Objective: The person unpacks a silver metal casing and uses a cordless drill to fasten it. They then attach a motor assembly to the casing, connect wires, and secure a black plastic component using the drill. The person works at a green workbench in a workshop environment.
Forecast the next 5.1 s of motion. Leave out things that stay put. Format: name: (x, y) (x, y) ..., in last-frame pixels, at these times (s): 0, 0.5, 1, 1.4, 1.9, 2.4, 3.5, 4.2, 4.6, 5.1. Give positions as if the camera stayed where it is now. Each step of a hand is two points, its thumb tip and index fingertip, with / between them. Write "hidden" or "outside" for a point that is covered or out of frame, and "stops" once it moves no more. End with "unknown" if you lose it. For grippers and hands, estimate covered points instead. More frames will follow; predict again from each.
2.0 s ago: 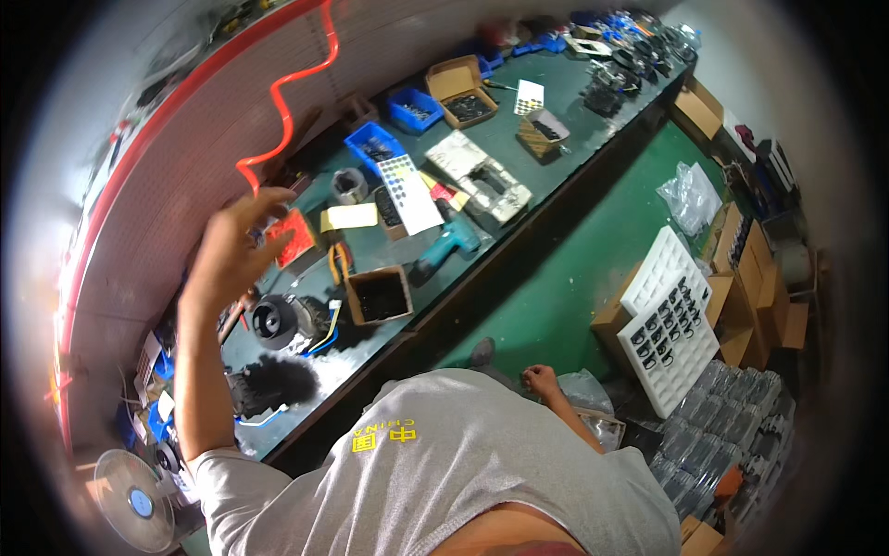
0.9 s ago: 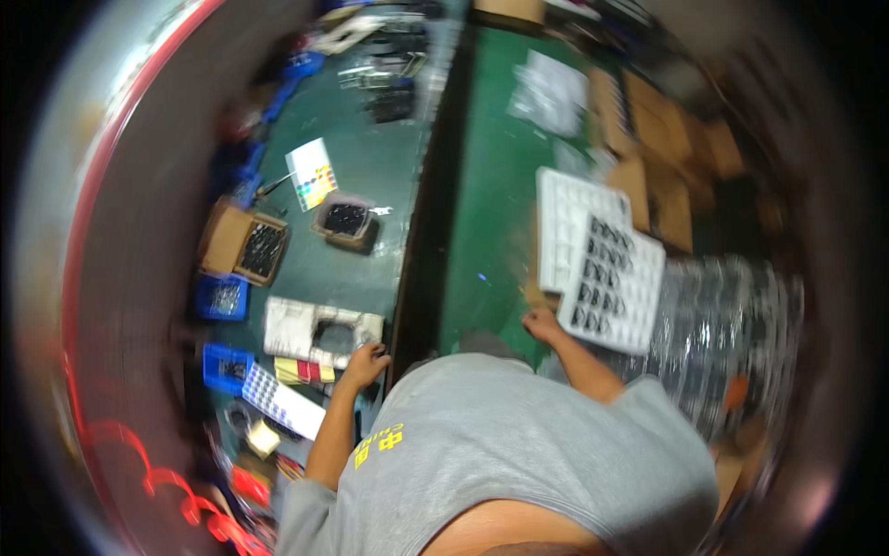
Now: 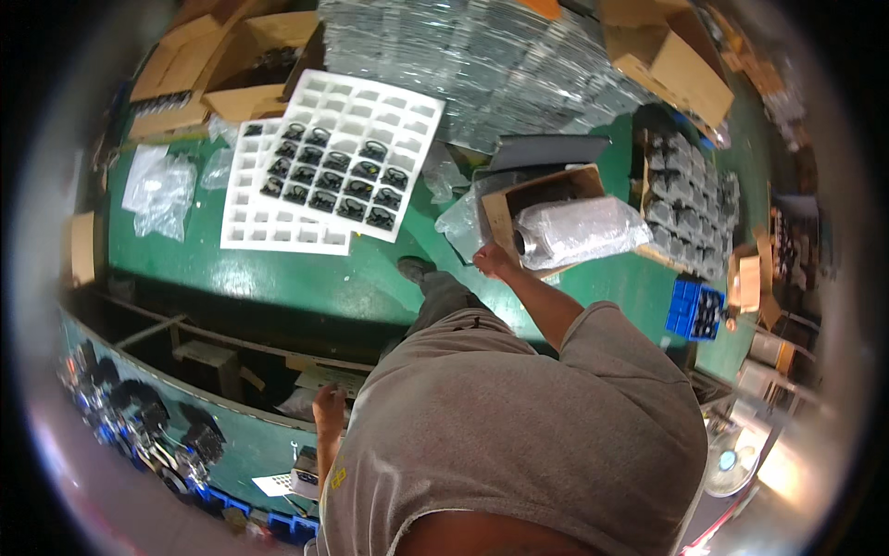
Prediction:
silver metal casing cover: (576, 231) (576, 231) (576, 231) (571, 230) (575, 228) (455, 298) (375, 478) (404, 511) (401, 506) (401, 502)
bubble wrap bag: (581, 231) (581, 231) (581, 231) (571, 230) (573, 228) (453, 293) (264, 363) stops
left hand: (341, 394)/(338, 386) (366, 341)/(362, 332) (495, 267)/(483, 253) (512, 239)/(499, 240) (514, 236)/(501, 237) (379, 356)/(380, 348) (427, 507)/(425, 487) (398, 536)/(400, 524) (402, 530)/(399, 522) (444, 489)/(440, 490)
right hand: (471, 261)/(475, 266) (538, 310)/(538, 309) (623, 229)/(632, 240) (617, 216)/(610, 220) (621, 210)/(609, 208) (521, 202)/(508, 198) (261, 391)/(277, 385) (404, 458)/(389, 453) (400, 452)/(390, 447) (395, 455)/(387, 442)

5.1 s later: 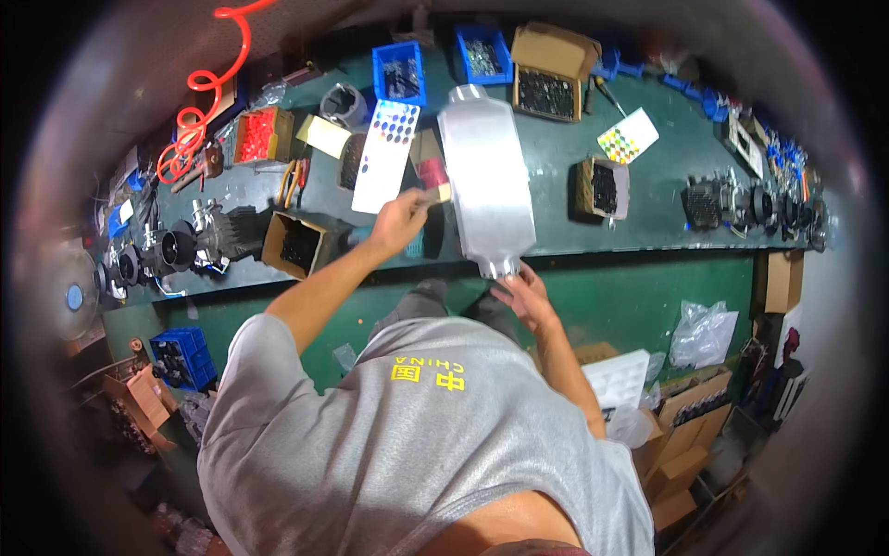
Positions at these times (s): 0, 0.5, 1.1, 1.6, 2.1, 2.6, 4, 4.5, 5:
silver metal casing cover: (486, 179) (498, 188) (500, 187) (500, 183) (499, 180) (508, 175) (508, 181) (483, 158) (478, 157)
teal cordless drill: (406, 243) (404, 236) (408, 354) (543, 300) (556, 285) (568, 271) (354, 114) (344, 85) (342, 95)
left hand: (423, 209)/(427, 200) (388, 240)/(390, 207) (397, 360)/(393, 337) (490, 308)/(489, 276) (492, 287)/(507, 259) (505, 271)/(511, 250) (365, 163)/(356, 143) (358, 125)/(361, 102) (355, 136)/(354, 115)
right hand: (507, 278)/(508, 260) (501, 281)/(495, 267) (479, 273)/(476, 263) (477, 263)/(475, 263) (471, 266)/(471, 263) (476, 264)/(473, 264) (549, 243)/(543, 244) (499, 288)/(502, 283) (498, 286)/(500, 278)

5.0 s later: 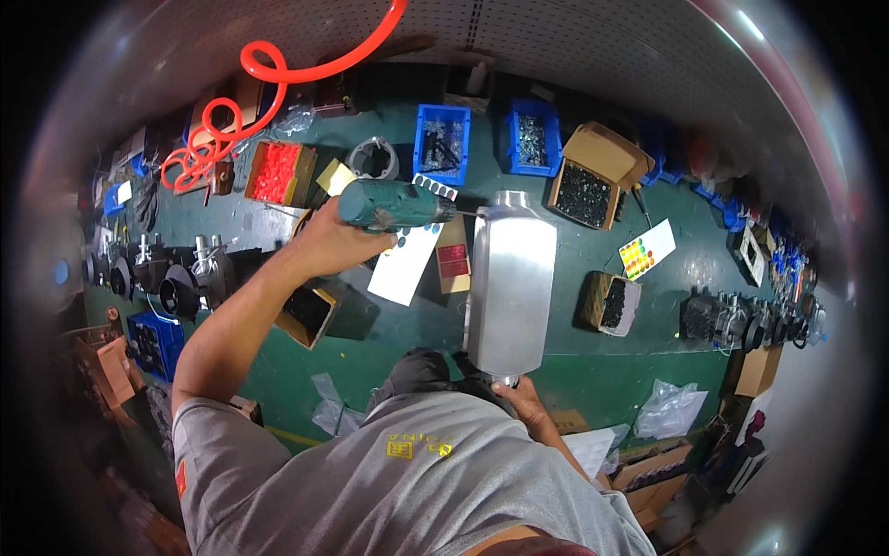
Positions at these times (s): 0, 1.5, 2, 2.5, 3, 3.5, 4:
silver metal casing cover: (513, 289) (512, 299) (512, 299) (512, 299) (509, 292) (510, 294) (573, 303)
teal cordless drill: (389, 206) (454, 172) (359, 302) (416, 339) (421, 321) (400, 325) (400, 325)
left hand: (392, 244)/(393, 210) (429, 240)/(431, 193) (410, 364)/(394, 332) (417, 363)/(410, 345) (435, 350)/(427, 327) (475, 370)/(497, 381) (536, 377)/(547, 385)
right hand: (495, 386)/(496, 372) (569, 360)/(559, 363) (566, 270)/(559, 258) (573, 249)/(576, 238) (507, 185)/(509, 184) (496, 184)/(501, 181) (570, 199)/(573, 204)

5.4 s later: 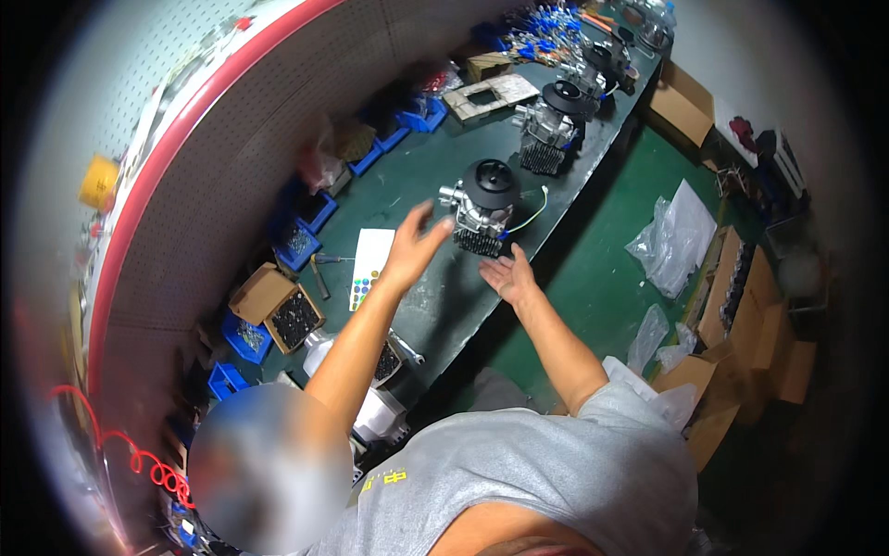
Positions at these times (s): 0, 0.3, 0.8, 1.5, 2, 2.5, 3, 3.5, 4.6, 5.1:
finned motor assembly with black fan: (483, 208) (495, 214) (485, 273) (299, 428) (293, 448) (302, 437) (311, 426) (312, 425) (300, 429) (300, 429)
left hand: (449, 224)/(431, 204) (495, 194)/(483, 177) (478, 325)/(463, 289) (295, 465)/(293, 465) (307, 479)/(306, 480) (325, 466)/(326, 466) (340, 459)/(344, 460) (342, 457)/(343, 458) (320, 489)/(323, 489) (277, 476)/(275, 472)
right hand: (514, 242)/(497, 258) (524, 221)/(487, 235) (504, 260)/(484, 267) (310, 410)/(310, 352) (291, 433)/(280, 381) (294, 417)/(298, 379) (355, 432)/(373, 430) (361, 430)/(374, 425) (362, 378)/(368, 382) (375, 381)/(382, 385)

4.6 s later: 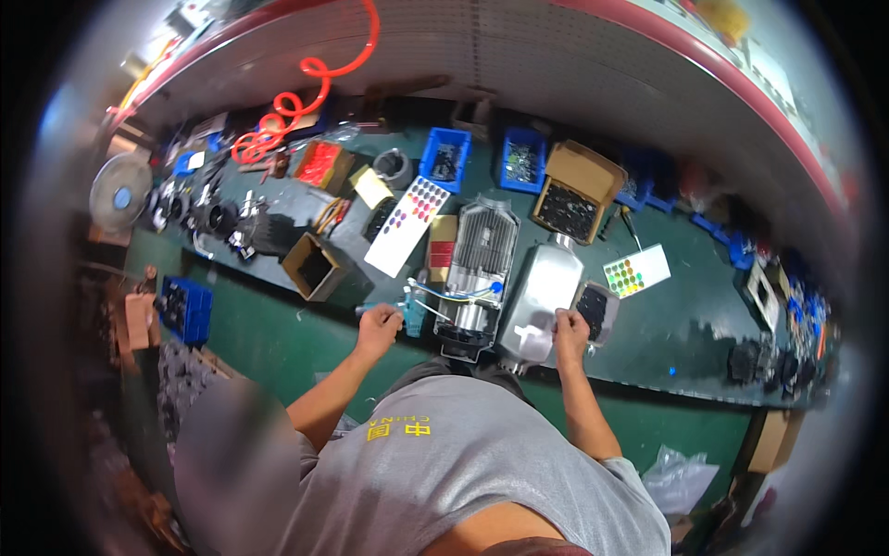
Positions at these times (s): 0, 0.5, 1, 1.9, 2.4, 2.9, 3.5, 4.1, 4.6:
long white sheet of blue dot stickers: (407, 227) (407, 227) (407, 227) (408, 225) (387, 195) (385, 185) stops
left hand: (401, 316)/(400, 317) (376, 257)/(379, 253) (361, 233)/(363, 234) (389, 257)/(378, 240) (369, 226)/(371, 223) (370, 249)/(369, 238) (378, 314)/(379, 313) (380, 332)/(381, 332) (377, 314)/(379, 314)
right hand: (560, 310)/(556, 317) (560, 322)/(557, 330) (530, 363)/(527, 369) (509, 397)/(507, 404) (501, 391)/(499, 396) (568, 345)/(565, 346) (631, 166)/(617, 168) (594, 172)/(592, 160) (613, 144)/(613, 147)

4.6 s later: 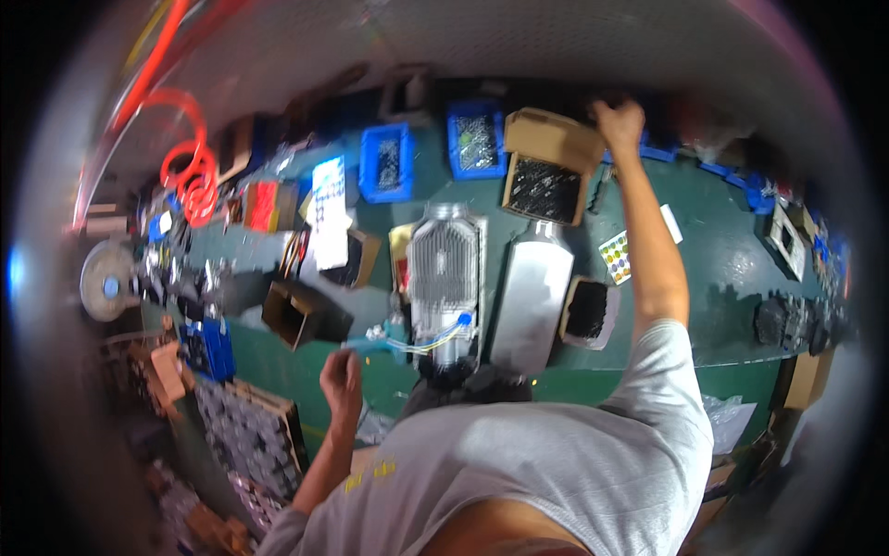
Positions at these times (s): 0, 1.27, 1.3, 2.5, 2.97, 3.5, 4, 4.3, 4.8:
left hand: (353, 358)/(355, 356) (413, 322)/(408, 320) (414, 322)/(409, 320) (419, 330)/(409, 332) (414, 326)/(409, 324) (389, 345)/(387, 340) (375, 393)/(376, 388) (377, 395)/(379, 391) (385, 392)/(387, 389)
right hand: (595, 96)/(595, 99) (421, 378)/(429, 361) (421, 378)/(429, 362) (464, 377)/(462, 368) (477, 370)/(476, 361) (607, 287)/(608, 282) (617, 220)/(620, 218) (641, 211)/(645, 212) (617, 235)/(620, 234)

